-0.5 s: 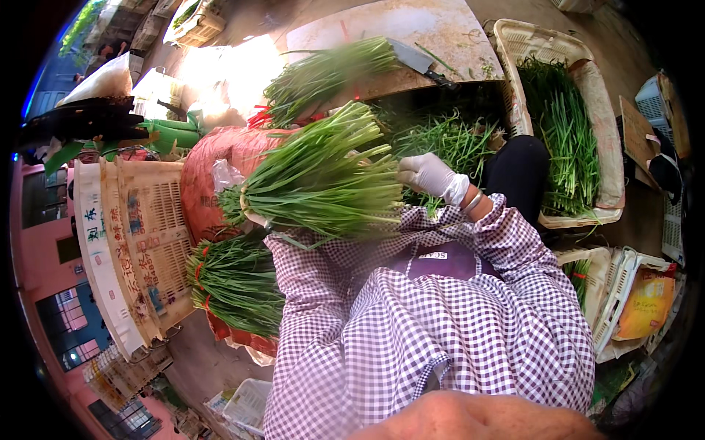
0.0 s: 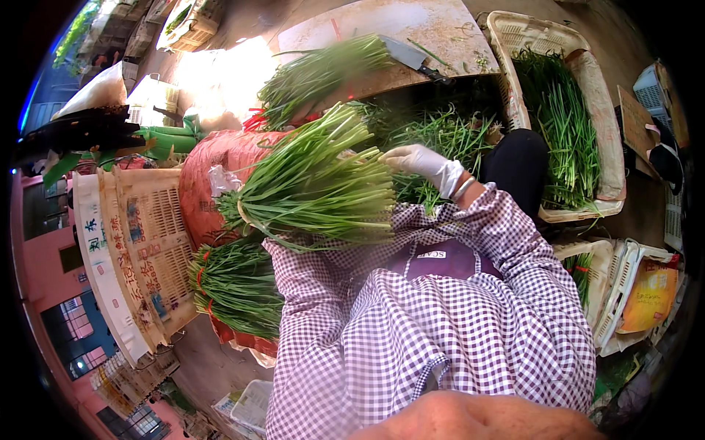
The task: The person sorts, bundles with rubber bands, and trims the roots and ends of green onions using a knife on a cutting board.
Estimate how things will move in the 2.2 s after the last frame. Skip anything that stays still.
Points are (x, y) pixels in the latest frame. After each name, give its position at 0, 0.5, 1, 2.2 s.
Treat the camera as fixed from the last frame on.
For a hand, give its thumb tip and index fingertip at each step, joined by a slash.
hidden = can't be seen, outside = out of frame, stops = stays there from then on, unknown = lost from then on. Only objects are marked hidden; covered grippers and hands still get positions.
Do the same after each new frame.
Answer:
right hand: (387, 162)/(382, 159) (421, 168)/(418, 170) (388, 209)/(399, 201) (381, 229)/(370, 219)

